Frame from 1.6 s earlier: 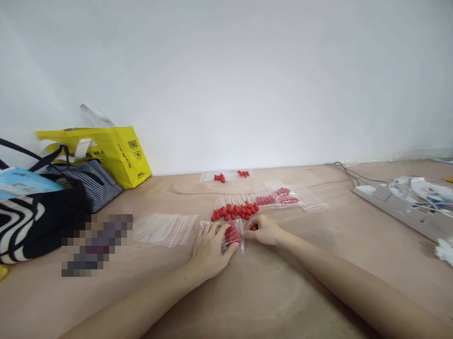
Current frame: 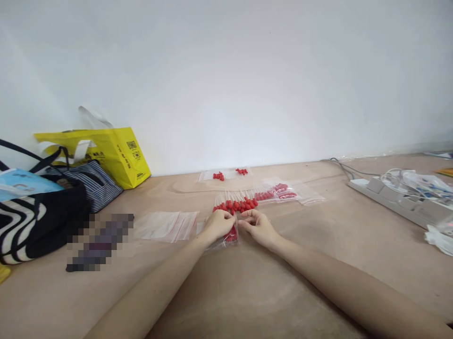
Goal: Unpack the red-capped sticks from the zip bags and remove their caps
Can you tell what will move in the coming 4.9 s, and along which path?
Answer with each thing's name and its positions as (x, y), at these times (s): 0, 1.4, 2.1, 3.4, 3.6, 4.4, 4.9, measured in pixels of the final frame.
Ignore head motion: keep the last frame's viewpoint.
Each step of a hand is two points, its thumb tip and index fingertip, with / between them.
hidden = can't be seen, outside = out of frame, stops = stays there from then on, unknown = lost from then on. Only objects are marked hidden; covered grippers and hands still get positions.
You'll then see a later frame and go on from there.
bunch of red-capped sticks: hidden hidden hidden hidden hidden (235, 234) (247, 226)
left hand: (236, 219)/(233, 229) (240, 217)/(233, 227) (233, 222)/(233, 230) (226, 247)/(230, 226) stops
right hand: (239, 222)/(240, 218) (241, 224)/(244, 234) (242, 225)/(243, 233) (238, 245)/(233, 234) (237, 247)/(234, 233) (241, 246)/(240, 235) (253, 233)/(246, 223)

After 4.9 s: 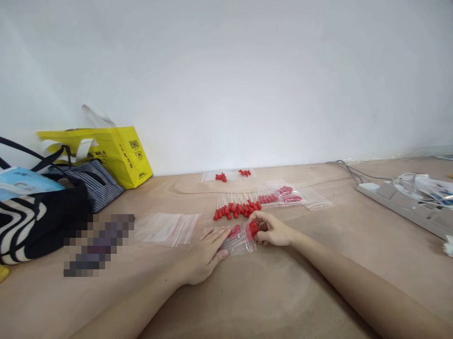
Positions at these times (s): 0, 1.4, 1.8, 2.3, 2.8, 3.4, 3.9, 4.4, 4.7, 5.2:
clear zip bag: (231, 242) (224, 246) (224, 246) (224, 246) (224, 246) (227, 246) (230, 246) (229, 246) (222, 247) (222, 247)
bunch of red-capped sticks: (251, 231) (224, 212) (204, 213) (210, 211) (211, 211) (211, 211) (211, 211) (211, 211) (211, 211) hidden
bunch of red-capped sticks: hidden (229, 235) (229, 235) (229, 235) (229, 235) (229, 235) (232, 244) (273, 200) (236, 211) (211, 207)
left hand: (229, 252)/(234, 230) (223, 202)/(225, 210) (210, 198)/(210, 200) (216, 200)/(214, 200) (216, 215)/(217, 217) (223, 253)/(230, 231) (224, 254)/(228, 232) (223, 251)/(228, 234) (230, 213)/(234, 222) (219, 195)/(216, 198)
right hand: (256, 238)/(250, 227) (224, 219)/(229, 215) (254, 218)/(254, 218) (250, 233)/(250, 229) (246, 237)/(246, 240) (238, 242)/(228, 239) (234, 254)/(234, 247) (278, 200)/(278, 198) (248, 217)/(242, 215) (253, 228)/(244, 224)

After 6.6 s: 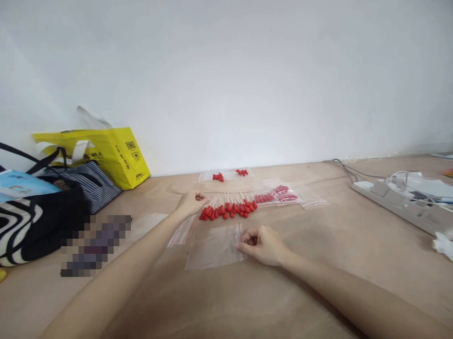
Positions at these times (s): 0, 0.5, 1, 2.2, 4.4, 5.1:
clear zip bag: (215, 247) (200, 234) (166, 214) (169, 210) stops
clear zip bag: (261, 198) (261, 198) (261, 198) (272, 195) (221, 248) (220, 247)
left hand: (211, 201)/(207, 203) (203, 217)/(208, 219) (168, 215)/(170, 206) (175, 217)/(176, 214) (236, 229)/(245, 231) (235, 228)/(239, 234)
right hand: (238, 246)/(247, 252) (243, 245)/(243, 244) (245, 244)/(245, 244) (278, 185)/(278, 189) (242, 234)/(244, 246) (250, 235)/(241, 231)

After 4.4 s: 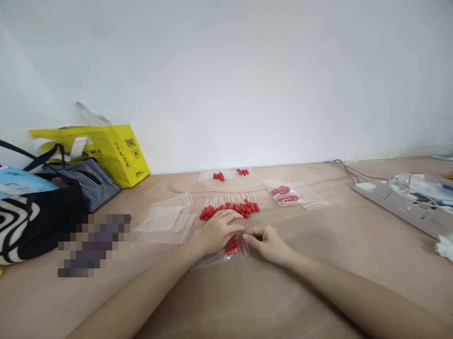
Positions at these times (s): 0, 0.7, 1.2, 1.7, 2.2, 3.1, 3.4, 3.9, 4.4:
clear zip bag: (222, 249) (222, 248) (222, 250) (221, 255) (221, 255) (229, 243) stops
left hand: (237, 229)/(246, 231) (236, 228)/(240, 235) (237, 229)/(241, 237) (240, 232)/(236, 239) (238, 230)/(235, 239) (227, 257)/(231, 225) (231, 260)/(237, 231) stops
right hand: (243, 235)/(245, 247) (251, 236)/(242, 232) (245, 238)/(248, 243) (245, 238)/(250, 247) (245, 241)/(249, 244) (256, 241)/(246, 243) (248, 241)/(239, 235) (245, 258)/(243, 243) (248, 255)/(246, 240)

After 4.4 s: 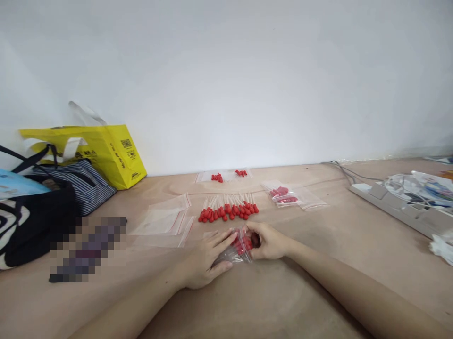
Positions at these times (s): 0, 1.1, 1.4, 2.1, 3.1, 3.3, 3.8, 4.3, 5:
bunch of red-capped sticks: (243, 244) (273, 230) (282, 194) (263, 201) (265, 205) stops
bunch of red-capped sticks: hidden (233, 236) (233, 236) (233, 236) (233, 236) (234, 240) (237, 242) (260, 240) (288, 226)
right hand: (248, 258)/(246, 243) (275, 239)/(271, 233) (282, 196)/(282, 196) (258, 203)/(259, 205) (242, 246)/(238, 236) (240, 246)/(234, 237) (241, 248)/(240, 240) (261, 247)/(259, 244) (291, 232)/(292, 234)

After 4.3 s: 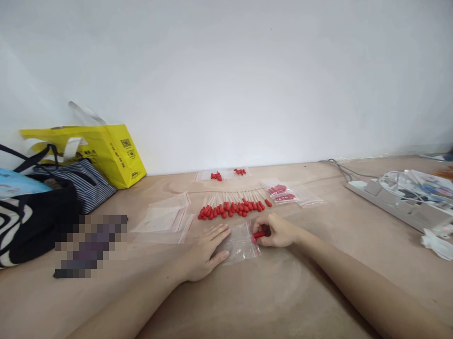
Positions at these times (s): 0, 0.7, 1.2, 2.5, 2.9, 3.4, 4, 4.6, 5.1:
clear zip bag: (234, 244) (236, 244) (235, 244) (170, 209) (161, 215) stops
clear zip bag of red-capped sticks: (278, 191) (278, 191) (278, 191) (278, 191) (279, 193) (278, 192) (234, 244) (233, 239) (232, 243)
bunch of red-capped sticks: (257, 235) (285, 222) (262, 200) stops
left hand: (229, 253)/(232, 232) (228, 253)/(232, 233) (217, 233)/(218, 229) (171, 204)/(171, 195) (192, 214)/(188, 204) (183, 206)/(181, 200) (220, 230)/(225, 223) (234, 253)/(237, 231) (244, 225)/(252, 232)
right hand: (259, 243)/(257, 240) (287, 228)/(289, 230) (256, 199)/(260, 202) (283, 197)/(282, 200) (287, 189)/(291, 188) (277, 185)/(282, 188) (238, 231)/(240, 227) (249, 231)/(247, 222) (264, 235)/(262, 238)

